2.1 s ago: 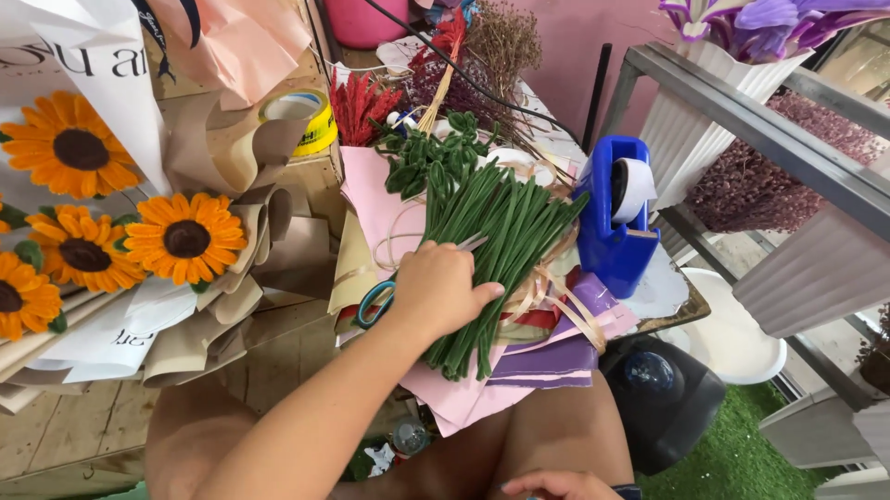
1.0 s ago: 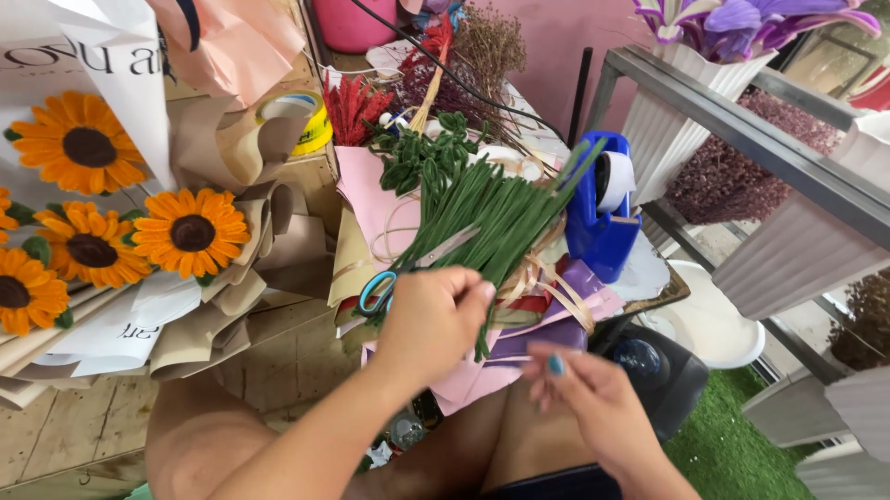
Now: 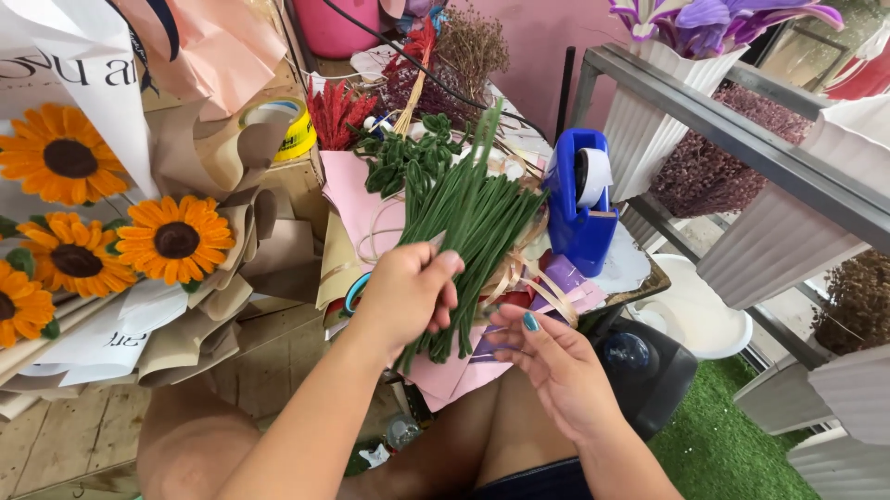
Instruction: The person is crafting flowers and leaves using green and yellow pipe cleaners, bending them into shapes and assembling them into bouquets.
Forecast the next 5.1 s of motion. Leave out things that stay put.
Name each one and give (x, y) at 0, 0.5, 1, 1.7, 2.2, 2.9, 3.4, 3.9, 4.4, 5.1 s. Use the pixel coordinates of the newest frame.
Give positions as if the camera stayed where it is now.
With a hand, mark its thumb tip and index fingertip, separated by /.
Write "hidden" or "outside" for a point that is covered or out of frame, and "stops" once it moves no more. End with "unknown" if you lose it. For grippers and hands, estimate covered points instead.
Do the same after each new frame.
black and blue scissors: (388, 269) (388, 269) (388, 269) (388, 269) (388, 269) (401, 247) (418, 248) (418, 321) (450, 313) (500, 329)
small bunch of green pipe cleaners: (459, 229) (487, 367) (464, 412) (419, 336) (513, 300) (495, 320) (502, 300) (535, 281) (492, 302) (526, 314)
left hand: (453, 262)/(460, 283) (476, 410)/(457, 439) (448, 343)/(448, 311) (288, 312)/(301, 300) (475, 402)/(492, 409) (394, 291)/(383, 258) (409, 294)/(402, 250) (416, 377)/(434, 348) (437, 392)/(487, 349) (495, 426)/(531, 373)
right hand: (528, 326)/(502, 312) (489, 345)/(469, 335) (470, 404)/(442, 392) (469, 386)/(450, 387) (509, 338)/(499, 315) (516, 327)/(483, 323) (520, 285)/(477, 302) (564, 258)/(493, 282) (511, 319)/(517, 352) (541, 334)/(527, 364)

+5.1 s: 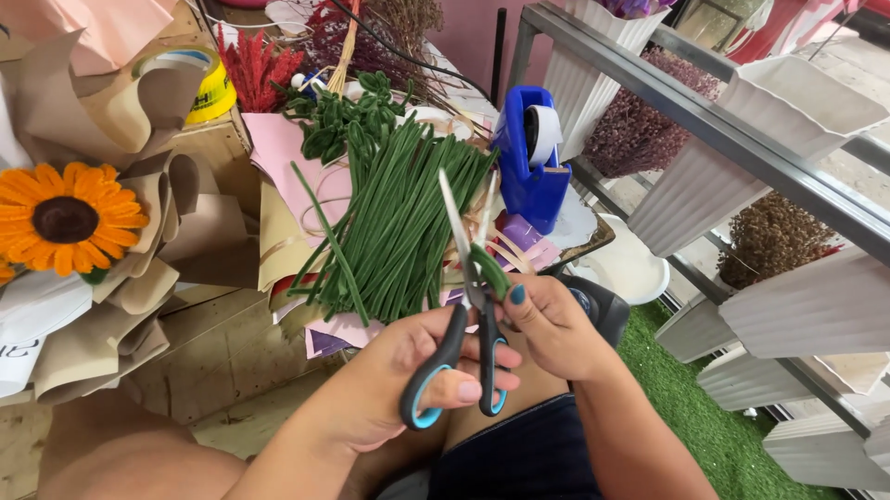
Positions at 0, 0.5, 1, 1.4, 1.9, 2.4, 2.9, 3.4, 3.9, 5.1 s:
black and blue scissors: (476, 292) (405, 253) (351, 221) (338, 221) (372, 224) stops
small bunch of green pipe cleaners: (494, 275) (531, 278) (631, 312) (646, 315) (583, 306) (454, 278) (416, 244) (393, 258) (425, 268) (445, 257)
short green pipe cleaner pieces: hidden hidden hidden hidden hidden hidden hidden hidden (390, 229) (404, 242)
left hand: (478, 391)/(505, 334) (432, 317)/(429, 266) (344, 249)/(336, 229) (321, 249)/(315, 250) (502, 304)/(506, 280) (461, 286)/(447, 265) (395, 251)/(392, 259) (407, 256)/(397, 265) (413, 261)/(420, 264) (393, 287)/(400, 268)
right hand: (512, 293)/(495, 326) (550, 295)/(555, 330) (651, 332)/(638, 368) (668, 336)/(651, 375) (600, 315)/(573, 351) (467, 286)/(437, 272) (438, 239)/(427, 236) (398, 291)/(409, 241) (420, 290)/(440, 242) (479, 299)/(516, 314)

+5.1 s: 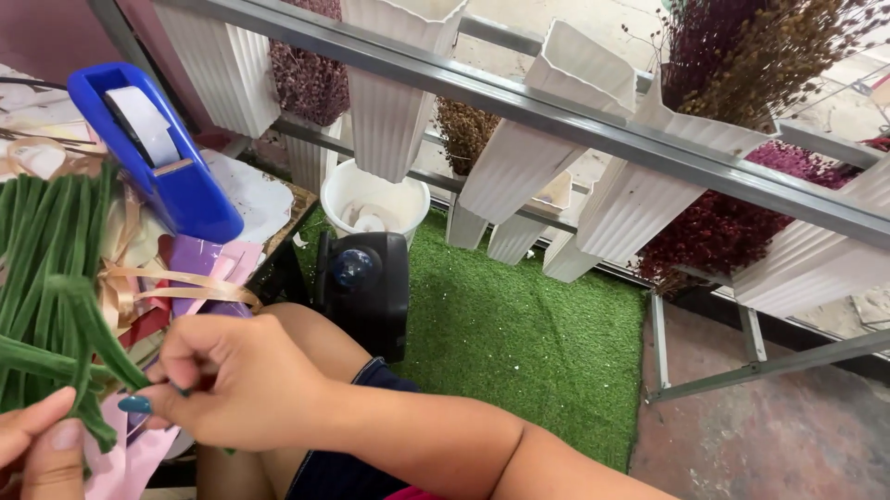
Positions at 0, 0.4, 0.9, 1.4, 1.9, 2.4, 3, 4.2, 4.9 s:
small bunch of green pipe cleaners: (95, 354) (99, 377) (147, 433) (172, 489) (126, 440) (136, 485) outside outside outside
short green pipe cleaner pieces: (35, 361) (23, 353) outside stops
left hand: (61, 425)/(63, 391) (84, 427)/(87, 398) outside/(49, 494) outside (9, 472)/(24, 488) outside outside outside outside
right hand: (151, 391)/(208, 378) (136, 419)/(132, 367) (170, 445)/(149, 437) (199, 485)/(211, 470) (174, 461)/(113, 428) (168, 428)/(143, 461) (86, 479)/(123, 495) outside outside

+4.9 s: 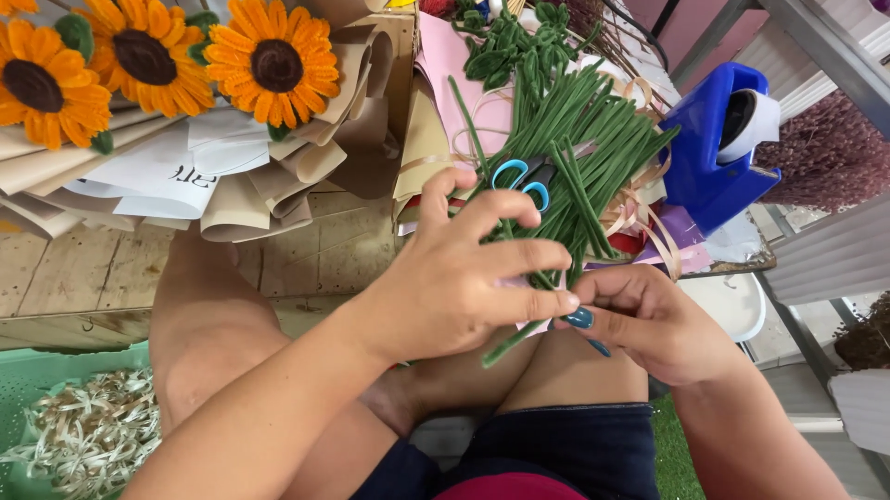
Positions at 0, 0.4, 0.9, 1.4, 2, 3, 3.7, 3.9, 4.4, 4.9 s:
small bunch of green pipe cleaners: (535, 317) (563, 304) (573, 306) (585, 275) (528, 254) (517, 250) (523, 253) (519, 256) (528, 259) (527, 260)
left hand: (547, 275)/(560, 305) (542, 270)/(517, 295) (585, 285)/(591, 258) (588, 271)/(608, 260) (537, 211)/(548, 202) (478, 239)/(508, 235) (509, 258)/(509, 271) (500, 251)/(495, 277) (506, 259)/(497, 290) (525, 269)/(485, 290)
right hand: (576, 321)/(564, 326) (569, 299)/(550, 298) (576, 283)/(570, 275) (586, 288)/(565, 247) (552, 226)/(546, 202) (531, 226)/(532, 238) (539, 222)/(536, 238) (535, 224)/(533, 242) (542, 230)/(538, 251) (536, 232)/(541, 255)

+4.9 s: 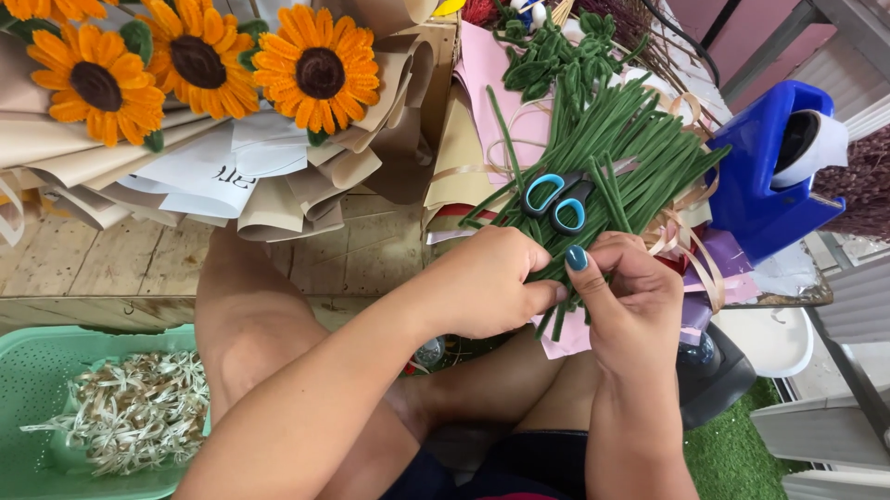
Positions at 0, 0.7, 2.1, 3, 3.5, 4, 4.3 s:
small bunch of green pipe cleaners: (559, 282) (551, 271) (602, 323) (661, 306) stops
left hand: (557, 292)/(513, 311) (541, 286)/(496, 305) (574, 366)/(545, 389) (621, 317)/(640, 280) (595, 301)/(618, 284) (595, 312)/(592, 302) (597, 313)/(592, 306)
right hand: (571, 253)/(574, 277) (561, 251)/(560, 257) (580, 301)/(601, 350) (654, 277)/(624, 309) (650, 272)/(619, 312) (630, 277)/(614, 335) (622, 281)/(611, 337)

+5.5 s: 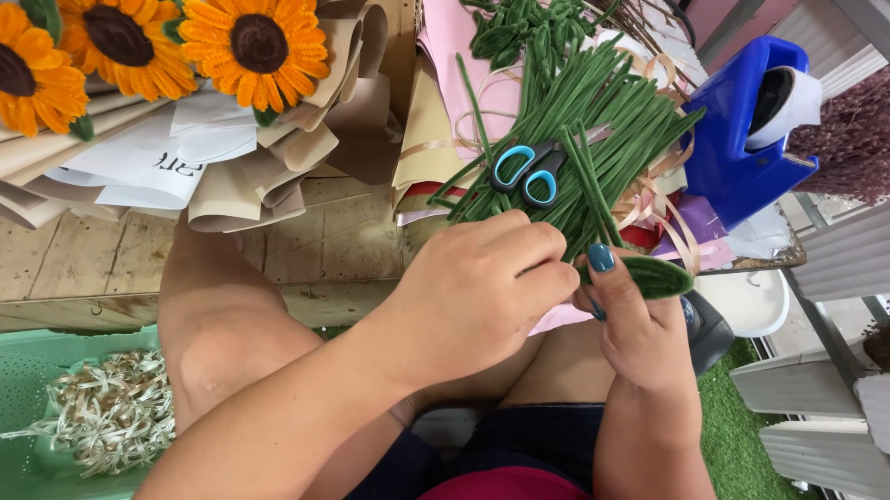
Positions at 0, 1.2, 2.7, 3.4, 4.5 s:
small bunch of green pipe cleaners: (640, 276) (648, 284) (596, 276) (625, 299) (604, 289)
left hand: (554, 270)/(545, 284) (573, 266)/(580, 272) (564, 290)/(557, 285) (562, 272)/(549, 308) (562, 258)/(556, 272)
right hand: (598, 252)/(610, 307) (630, 254)/(603, 274) (569, 276)/(593, 326) (583, 268)/(586, 319) (574, 264)/(584, 269)

